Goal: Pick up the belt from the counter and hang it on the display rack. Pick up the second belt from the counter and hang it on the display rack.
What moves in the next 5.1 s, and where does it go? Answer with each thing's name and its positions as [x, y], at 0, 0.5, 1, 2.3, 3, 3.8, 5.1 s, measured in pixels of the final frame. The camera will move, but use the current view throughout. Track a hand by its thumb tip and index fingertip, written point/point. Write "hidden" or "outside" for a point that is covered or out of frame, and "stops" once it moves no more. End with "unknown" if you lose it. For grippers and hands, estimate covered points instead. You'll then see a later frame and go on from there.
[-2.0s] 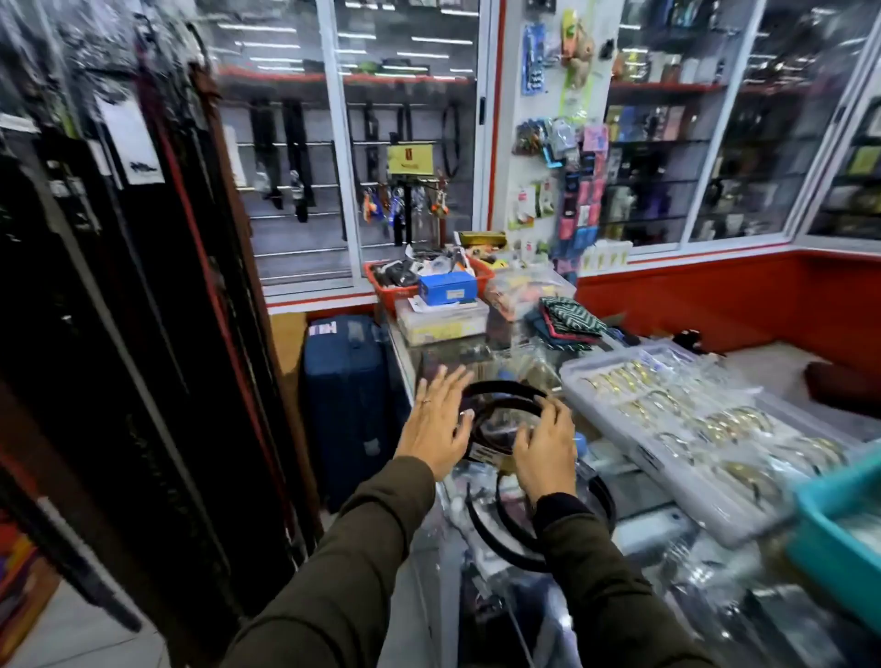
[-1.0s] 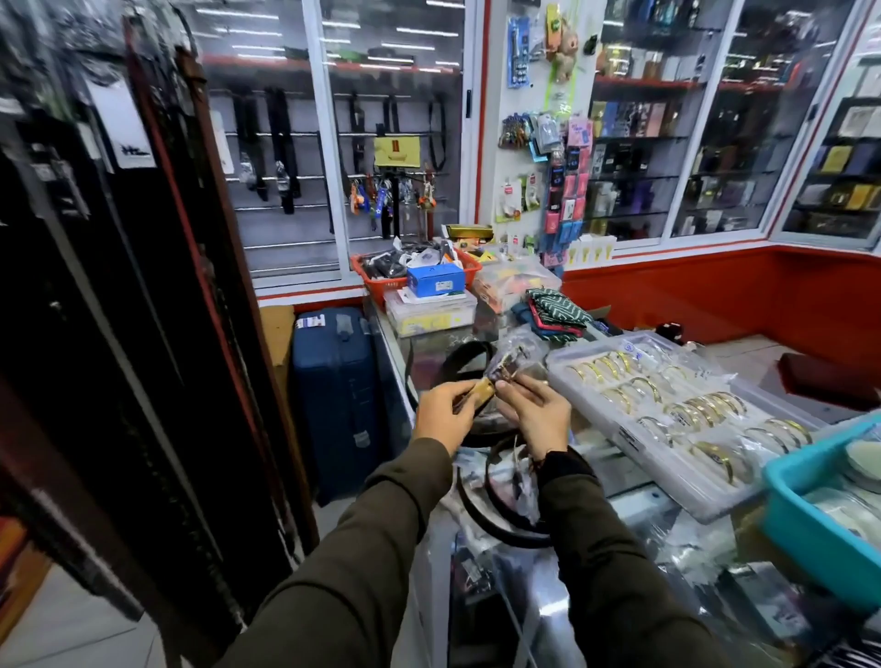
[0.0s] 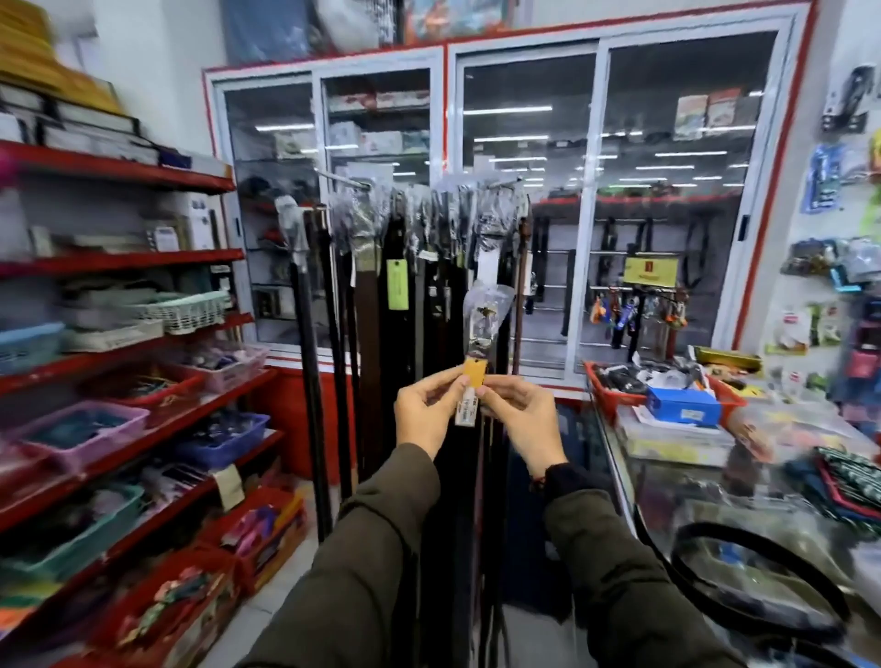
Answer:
dark belt with yellow barcode tag: [461, 503] [342, 403] [325, 399] [352, 437] stops
dark belt with yellow and white tag: [801, 653] [801, 653] [801, 653] [801, 653] outside outside outside
left hand: [464, 385]/[463, 372] [331, 265]/[331, 252] [314, 242]/[317, 243] [637, 590]/[634, 538] outside outside [554, 565]/[547, 563]
right hand: [481, 392]/[480, 383] [351, 274]/[351, 266] [333, 250]/[335, 246] [726, 649]/[765, 622] outside outside [551, 618]/[559, 601]

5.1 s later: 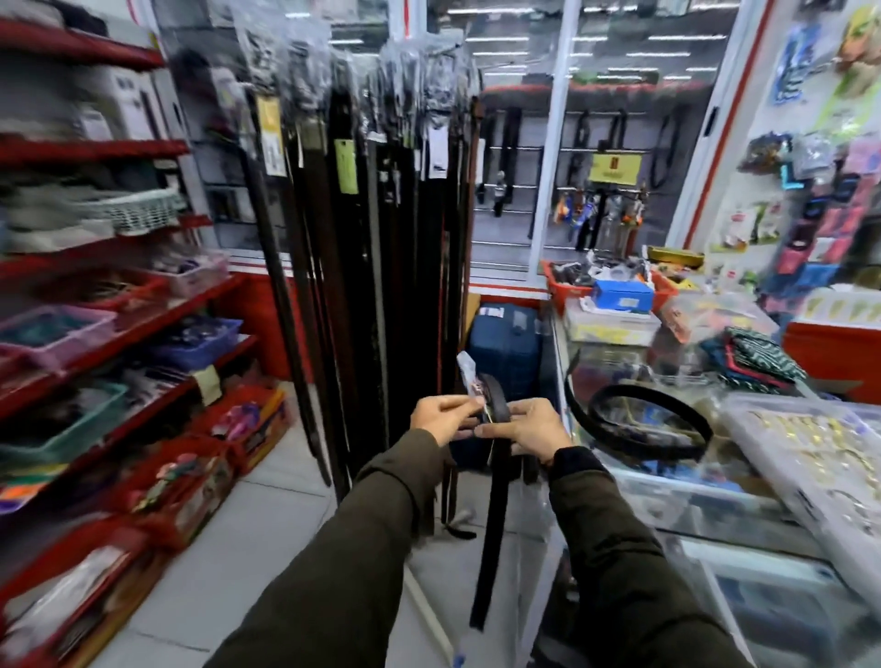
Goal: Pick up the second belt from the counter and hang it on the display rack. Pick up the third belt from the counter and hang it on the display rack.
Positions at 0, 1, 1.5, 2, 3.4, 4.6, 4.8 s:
dark belt with yellow and white tag: [498, 482] [427, 445] [350, 338] [280, 277] [296, 242] stops
black belt with plastic-wrapped buckle: [641, 420] [641, 420] [641, 420] [641, 420] [641, 420] [592, 427] [561, 440]
left hand: [480, 402]/[478, 405] [412, 328]/[409, 314] [322, 164]/[318, 157] [236, 68]/[238, 67] [524, 366]/[513, 334] [574, 448]/[578, 436] [553, 447]/[548, 439]
right hand: [473, 435]/[483, 426] [425, 346]/[425, 320] [341, 192]/[348, 170] [261, 97]/[265, 79] [583, 390]/[606, 380] [614, 461]/[616, 445] [582, 451]/[584, 435]

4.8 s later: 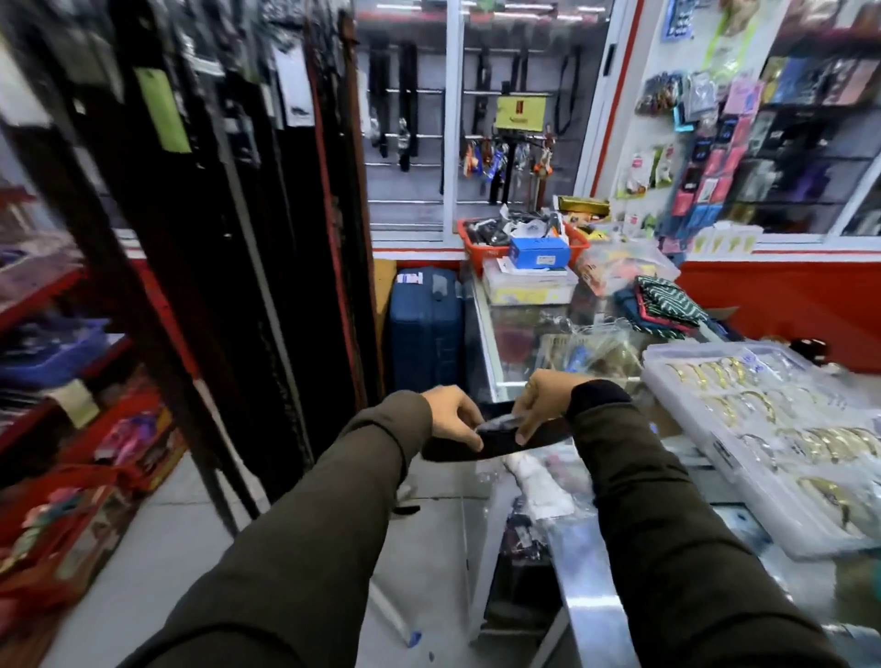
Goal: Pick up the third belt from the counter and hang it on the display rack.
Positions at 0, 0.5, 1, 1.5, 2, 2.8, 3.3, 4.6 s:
black belt with plastic-wrapped buckle: [493, 434] [415, 473] [354, 421] [328, 281] [333, 248] [348, 203] [325, 218] [281, 159]
left hand: [485, 444]/[479, 433] [394, 400]/[397, 398] [352, 272]/[353, 265] [306, 15]/[304, 11] [350, 7]/[332, 18] outside [284, 36]/outside outside
right hand: [517, 445]/[517, 423] [434, 400]/[422, 374] [381, 289]/[385, 272] [345, 103]/[345, 87] [336, 68]/[343, 50] [350, 19]/outside [357, 59]/[339, 5] outside

